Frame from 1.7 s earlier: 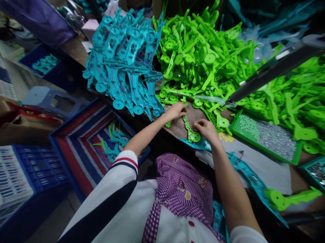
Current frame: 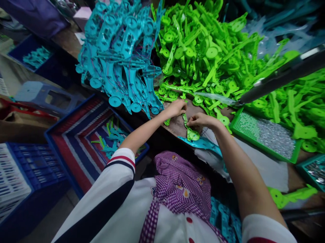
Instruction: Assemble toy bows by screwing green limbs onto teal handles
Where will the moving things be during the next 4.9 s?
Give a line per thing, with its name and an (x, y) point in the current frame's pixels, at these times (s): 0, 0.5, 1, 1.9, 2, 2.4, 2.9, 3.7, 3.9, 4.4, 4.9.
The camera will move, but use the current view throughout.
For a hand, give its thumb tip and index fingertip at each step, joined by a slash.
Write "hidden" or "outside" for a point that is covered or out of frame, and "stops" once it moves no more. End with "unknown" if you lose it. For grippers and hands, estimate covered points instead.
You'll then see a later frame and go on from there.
thin red wire: (187, 122) (196, 125) (204, 131) (204, 130) (203, 130) (189, 121) (189, 122) hidden hidden hidden hidden
right hand: (184, 126)/(191, 126) (205, 135)/(202, 132) (221, 147)/(222, 149) (223, 147)/(221, 144) (217, 143)/(217, 132) (191, 122)/(192, 123) (189, 123)/(191, 126) (186, 125)/(191, 128) (186, 125)/(188, 127) (188, 124)/(188, 124) (185, 120)/(187, 120)

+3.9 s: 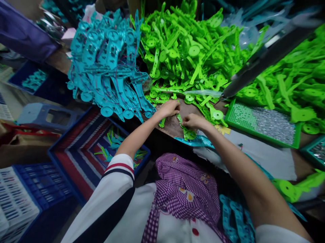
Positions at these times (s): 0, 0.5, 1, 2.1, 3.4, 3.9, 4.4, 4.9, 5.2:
thin red wire: hidden hidden hidden (180, 121) (180, 120) hidden hidden hidden (186, 127)
left hand: (178, 112)/(178, 111) (178, 113)/(178, 113) (178, 114)/(179, 113) (179, 121)/(178, 120) (178, 118)/(180, 116) stops
right hand: (181, 125)/(184, 126) (182, 123)/(183, 123) (179, 120)/(181, 120) (179, 120)/(182, 122) (182, 121)/(182, 120) (182, 121)/(182, 120) (181, 121)/(182, 120) (179, 120)/(181, 119) (189, 128)/(189, 126)

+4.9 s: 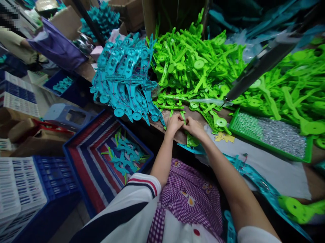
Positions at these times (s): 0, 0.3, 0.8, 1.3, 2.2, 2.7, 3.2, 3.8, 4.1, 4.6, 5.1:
left hand: (181, 123)/(183, 121) (181, 123)/(183, 121) (182, 124)/(189, 125) (188, 131)/(189, 127) (187, 134)/(191, 137) (187, 134)/(189, 138) (186, 136)/(202, 145) (189, 138)/(201, 147) stops
right hand: (183, 125)/(185, 124) (193, 133)/(193, 131) (191, 136)/(189, 137) (190, 138)/(190, 138) (201, 144)/(197, 141) (208, 151)/(202, 147) (210, 152)/(200, 146) (210, 147)/(210, 150) (209, 147)/(211, 150) (223, 152)/(221, 156) (220, 152)/(221, 158)

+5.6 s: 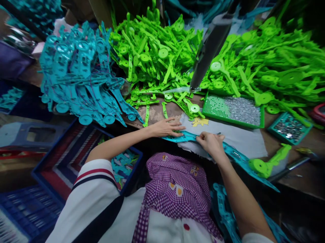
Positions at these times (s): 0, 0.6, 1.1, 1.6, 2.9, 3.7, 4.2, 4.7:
translucent plastic insert: (181, 90) (181, 90) (181, 90) (181, 90) (181, 90) (182, 91) (180, 97) (160, 129)
thin red wire: hidden (180, 115) (168, 124) (172, 126) hidden hidden hidden hidden
left hand: (170, 131)/(181, 137) (160, 121)/(169, 115) (164, 126)/(166, 122) (170, 126)/(170, 124) (162, 118)/(162, 115) (173, 94)/(181, 88) (167, 97)/(172, 95) (144, 128)/(145, 128)
right hand: (198, 136)/(201, 142) (196, 116)/(195, 118) (171, 125)/(172, 126) (174, 129)/(174, 129) (174, 132)/(176, 131) stops

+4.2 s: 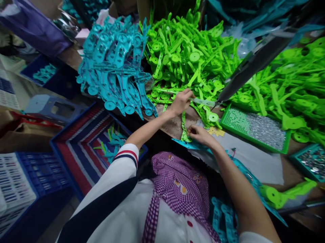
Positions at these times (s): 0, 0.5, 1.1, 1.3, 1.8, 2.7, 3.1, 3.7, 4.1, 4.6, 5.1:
translucent plastic insert: (202, 102) (175, 129) (161, 137) (173, 114) (174, 125) (172, 124) (172, 128) (176, 123) (179, 125) (181, 127) (181, 126)
left hand: (188, 99)/(193, 99) (160, 125)/(161, 125) (165, 122)/(169, 119) (165, 107)/(170, 105) (165, 111)/(171, 111) (170, 119)/(174, 113) (173, 120)/(170, 111) (180, 121)/(174, 112) (183, 120)/(180, 113) (186, 121)/(183, 110) (186, 119)/(183, 109)
right hand: (187, 135)/(188, 134) (187, 135)/(190, 134) (187, 135)/(189, 134) (187, 135)/(189, 134) (187, 135)/(189, 134) (187, 135)/(186, 126) (188, 134)/(182, 130) stops

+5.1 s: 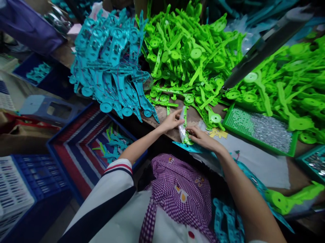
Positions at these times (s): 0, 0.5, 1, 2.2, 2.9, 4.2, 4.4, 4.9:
green bow limb cover half: (167, 104) (167, 104) (167, 104) (167, 104) (162, 102) (163, 138) (177, 153) (182, 136)
left hand: (188, 121)/(184, 109) (186, 121)/(183, 109) (185, 119)/(186, 114) (182, 111)/(183, 105) (175, 107)/(178, 107) (157, 139)/(154, 134) (167, 130)/(167, 126) (187, 115)/(189, 112)
right hand: (189, 136)/(184, 130) (189, 136)/(185, 127) (189, 136)/(185, 126) (202, 144)/(199, 138) (220, 113)/(217, 108) (199, 153)/(212, 136) (197, 162)/(193, 150) (189, 158)/(186, 146)

